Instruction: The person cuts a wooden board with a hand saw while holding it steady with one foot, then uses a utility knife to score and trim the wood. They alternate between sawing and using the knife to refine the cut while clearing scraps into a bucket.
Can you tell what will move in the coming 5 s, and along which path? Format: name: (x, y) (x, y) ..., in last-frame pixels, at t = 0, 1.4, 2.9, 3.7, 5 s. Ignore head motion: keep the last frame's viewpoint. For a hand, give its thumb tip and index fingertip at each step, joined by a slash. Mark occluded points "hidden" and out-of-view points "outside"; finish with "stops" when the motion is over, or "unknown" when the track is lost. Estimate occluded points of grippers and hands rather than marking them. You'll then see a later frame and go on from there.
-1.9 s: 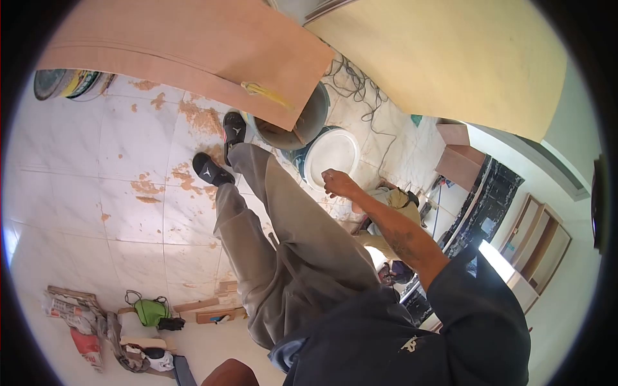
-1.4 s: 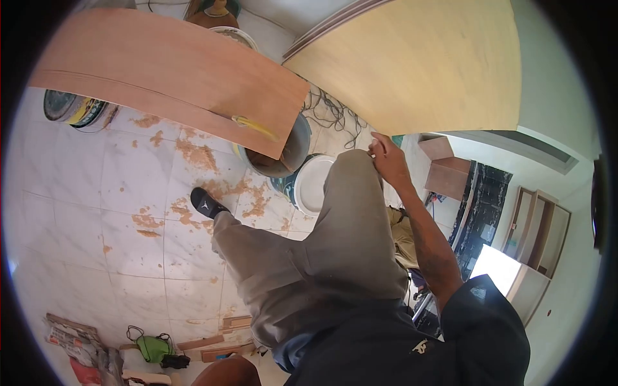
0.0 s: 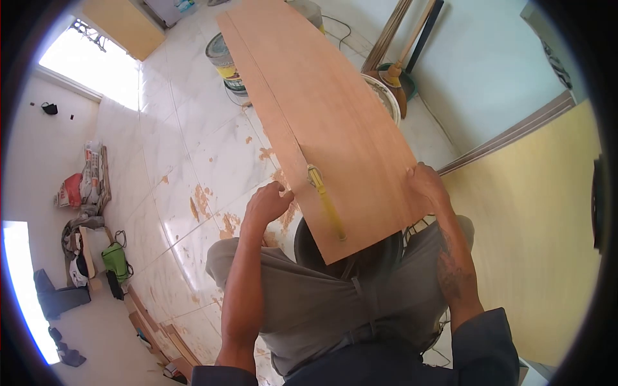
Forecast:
long plywood board: (323, 116) (310, 109) (332, 126) (332, 114) (336, 111)
gray-blue bucket of wood scraps: (348, 256) (348, 256) (348, 256) (348, 256) (289, 243)
left hand: (293, 194)/(280, 193) (295, 195)/(285, 184) (303, 197)/(302, 196) (305, 202)/(293, 186) (244, 226)/(245, 217)
right hand: (408, 172)/(417, 175) (403, 166)/(405, 164) (408, 165)/(419, 169) (401, 153)/(412, 150) (414, 158)/(416, 159)

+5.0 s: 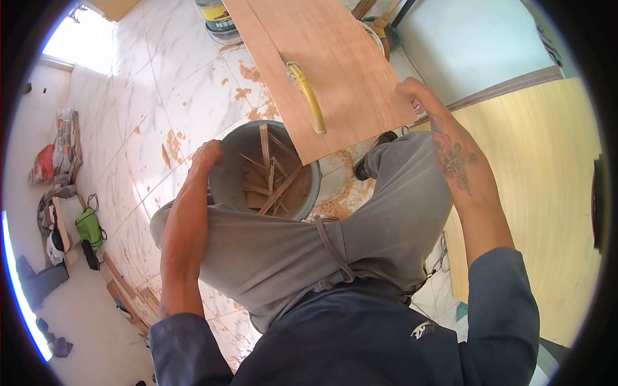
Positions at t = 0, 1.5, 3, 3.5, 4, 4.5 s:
long plywood board: (319, 48) (299, 30) (302, 22) stops
yellow-handled hand saw: (301, 82) (276, 73) (301, 66) (306, 66) (305, 66) (301, 68)
left hand: (217, 159)/(218, 150) (296, 150)/(286, 147) (290, 156)/(284, 151) stops
right hand: (399, 92)/(400, 95) (298, 92)/(315, 83) (298, 94)/(310, 96) (308, 98)/(303, 96) (308, 97)/(303, 96) (304, 94)/(308, 98)

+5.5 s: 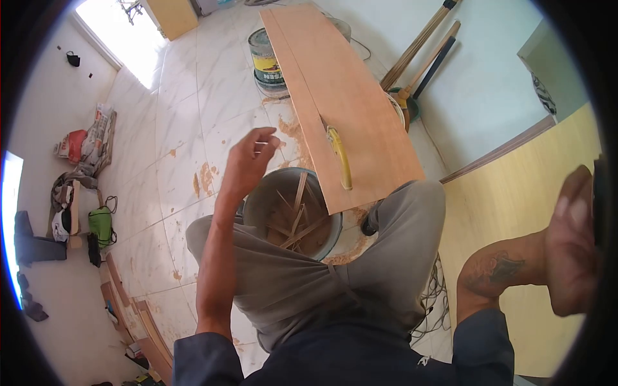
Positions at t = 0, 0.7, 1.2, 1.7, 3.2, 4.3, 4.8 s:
long plywood board: (338, 96) (338, 96) (338, 96) (338, 96) (328, 90) (335, 104) (337, 110)
yellow-handled hand saw: (337, 145) (337, 145) (337, 145) (337, 145) (342, 149) (343, 153) (359, 172)

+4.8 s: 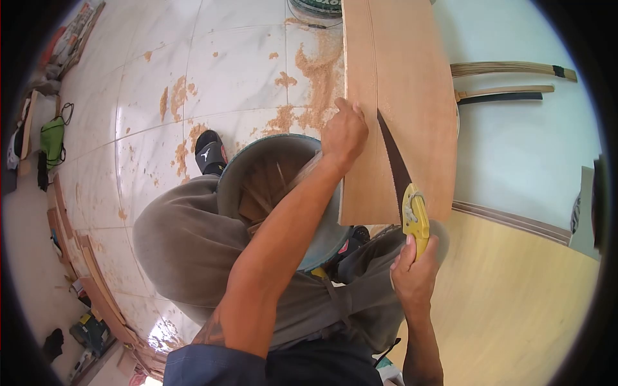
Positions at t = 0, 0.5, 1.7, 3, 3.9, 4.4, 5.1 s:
yellow-handled hand saw: (411, 203) (405, 187) (390, 158) (388, 136) (401, 180) (390, 131) (406, 179)
right hand: (403, 227)/(411, 230) (398, 211)/(406, 215) (398, 178)/(404, 148) (389, 156)/(394, 129) (402, 198)/(408, 169) (394, 145)/(398, 120) (410, 193)/(414, 163)

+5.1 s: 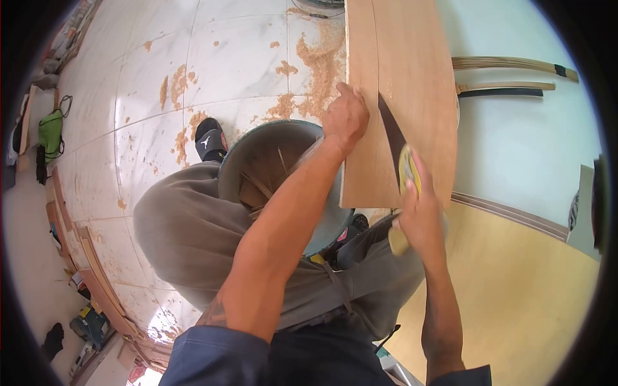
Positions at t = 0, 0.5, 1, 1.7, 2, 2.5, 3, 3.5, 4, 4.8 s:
long plywood board: (403, 72) (402, 71) (402, 71) (402, 63) (407, 56) (407, 80) stops
yellow-handled hand saw: (407, 164) (389, 116) (385, 103) (386, 104) (390, 110) (397, 111) stops
left hand: (360, 92)/(346, 97) (359, 88)/(346, 94) (356, 88)/(344, 94) (359, 95)/(345, 96) (353, 133)/(350, 120) (473, 269)/(484, 263) (510, 337)/(509, 318) (492, 376)/(510, 335) (491, 379)/(507, 354) (478, 374)/(489, 362)
right hand: (410, 179)/(414, 150) (393, 128)/(397, 107) (385, 107)/(391, 88) (389, 106)/(391, 90) (392, 120)/(403, 105) (418, 140)/(422, 134) (409, 111)/(412, 110) (401, 115)/(407, 112) (399, 115)/(407, 116) (397, 116)/(406, 118)

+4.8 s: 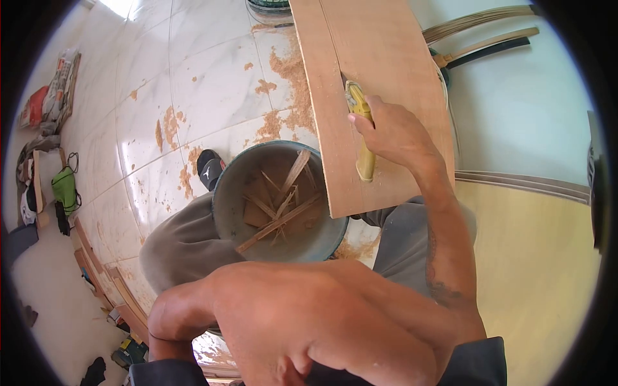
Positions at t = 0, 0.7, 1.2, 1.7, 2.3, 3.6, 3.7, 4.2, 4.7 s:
long plywood board: (372, 72) (372, 72) (367, 62) (364, 49) (367, 55) (370, 66) (371, 67) (372, 73) (374, 77)
yellow-handled hand saw: (359, 106) (357, 106) (356, 113) (370, 115) (394, 126) (409, 124) (401, 117) (423, 154) (423, 179)
left hand: outside outside (337, 162)/(325, 145) (336, 163)/(325, 128) (321, 85)/(308, 97) stops
right hand: (357, 116)/(374, 113) (358, 116)/(373, 107) (373, 123)/(374, 100) (377, 119)/(380, 99) (410, 138)/(404, 119) (422, 117)/(414, 108) (408, 111)/(401, 103) (436, 151)/(424, 132) (439, 188)/(428, 158)

